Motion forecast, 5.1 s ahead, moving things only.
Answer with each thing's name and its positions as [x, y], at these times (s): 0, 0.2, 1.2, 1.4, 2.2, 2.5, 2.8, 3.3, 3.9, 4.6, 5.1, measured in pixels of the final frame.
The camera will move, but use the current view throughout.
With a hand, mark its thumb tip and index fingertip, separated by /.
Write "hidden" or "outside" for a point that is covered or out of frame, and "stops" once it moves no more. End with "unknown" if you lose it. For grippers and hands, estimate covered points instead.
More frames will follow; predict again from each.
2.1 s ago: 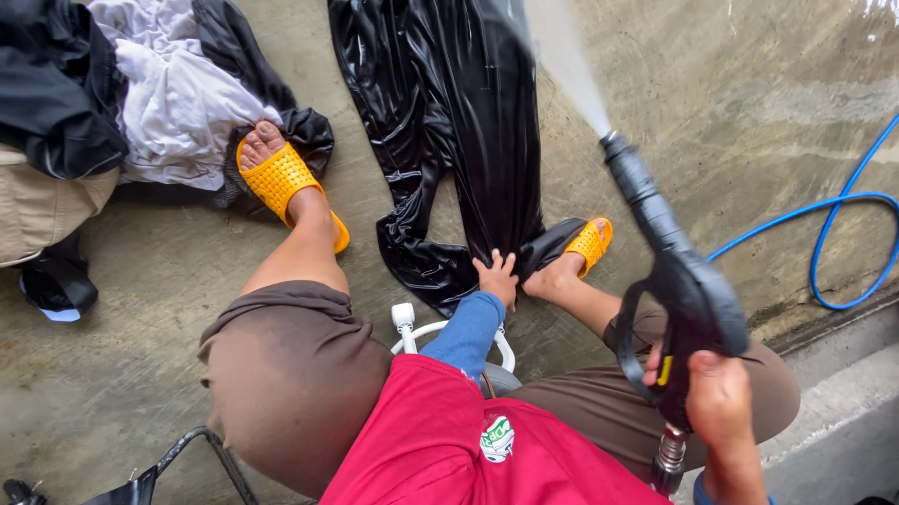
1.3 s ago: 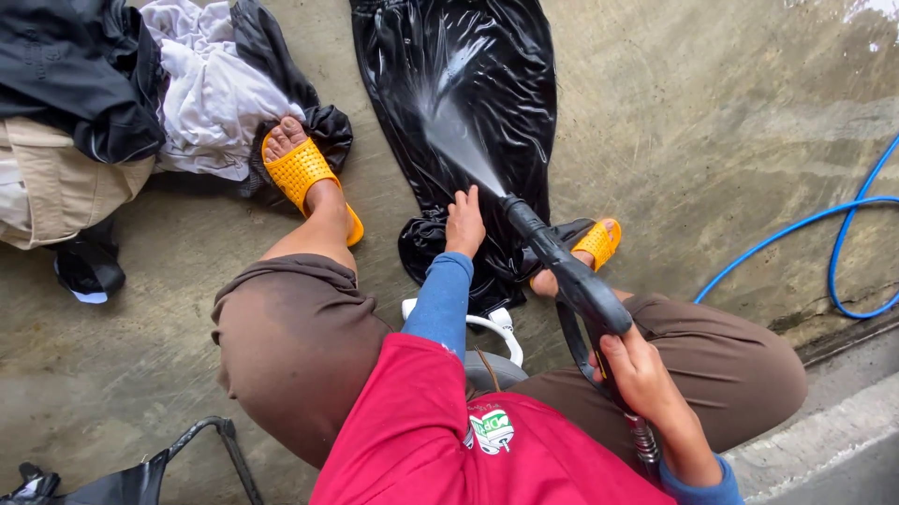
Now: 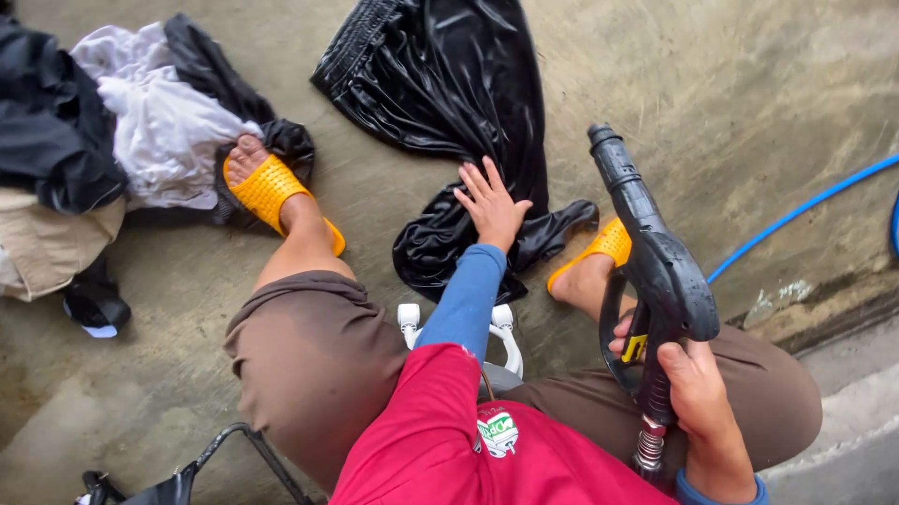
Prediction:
black pressure washer spray gun: [663, 281] [677, 287] [634, 323] [633, 306] [602, 266] [594, 256] [595, 288] [563, 282] [559, 312] [495, 321] [495, 321]
long shiny black pants: [471, 133] [456, 141] hidden hidden outside outside outside outside outside hidden hidden
black shorts: [253, 112] [253, 112] [253, 112] [253, 112] [253, 112] [253, 112] [253, 112] [292, 150] [110, 162] [474, 151] [478, 182]
left hand: [531, 205]/[485, 158] [461, 193]/[474, 157] unknown
right hand: [665, 346]/[636, 314] [677, 357]/[642, 322] [616, 344]/[617, 299] [617, 326]/[618, 292] unknown

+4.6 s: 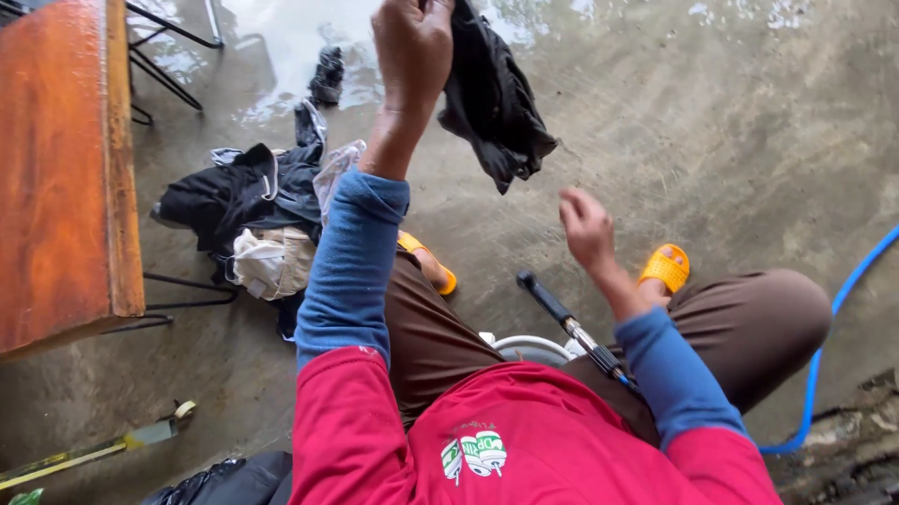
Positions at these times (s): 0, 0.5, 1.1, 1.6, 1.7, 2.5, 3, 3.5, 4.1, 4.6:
black pressure washer spray gun: [559, 311] [559, 311] [559, 311] [559, 311] [559, 311] [551, 295] [661, 224] [599, 270] [592, 262] [602, 280]
black shorts: [494, 98] [516, 160] [550, 147] [648, 172] [686, 142] [544, 163] [542, 164] [549, 173] stops
left hand: outside/[428, 23] [408, 75]/[420, 74] [426, 124]/[444, 110] [510, 193]/[529, 184] [544, 209]/[559, 191] [503, 237]/[495, 220] [520, 253]/[520, 251] [543, 288]/[544, 290] stops
right hand: [563, 207]/[561, 196] [623, 135]/[610, 128] [673, 130]/[659, 119] [767, 67]/[783, 64] unknown

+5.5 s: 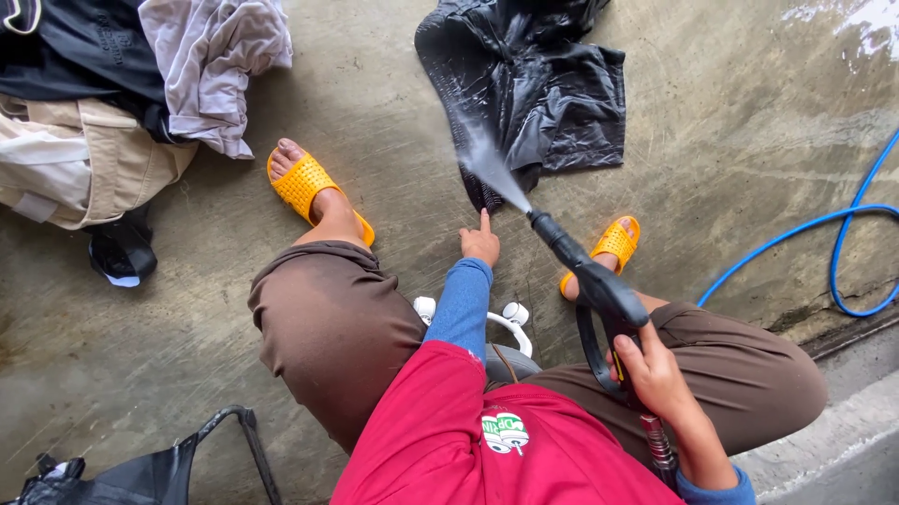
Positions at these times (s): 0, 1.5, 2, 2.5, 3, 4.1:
black pressure washer spray gun: [604, 292] [596, 282] [605, 283] [595, 287] [625, 269] [652, 306]
black shorts: [523, 91] [520, 94] [522, 98] [519, 93] [523, 101] [522, 123]
left hand: [487, 243]/[487, 239] [485, 242]/[486, 236] [486, 241]/[486, 233] [483, 241]/[485, 231] [494, 229]/[491, 215] [557, 298]/[534, 286]
right hand: [617, 337]/[614, 325] [607, 323]/[603, 326] [616, 323]/[612, 327] [606, 323]/[606, 312] [630, 311]/[622, 316] [664, 355]/[656, 338]

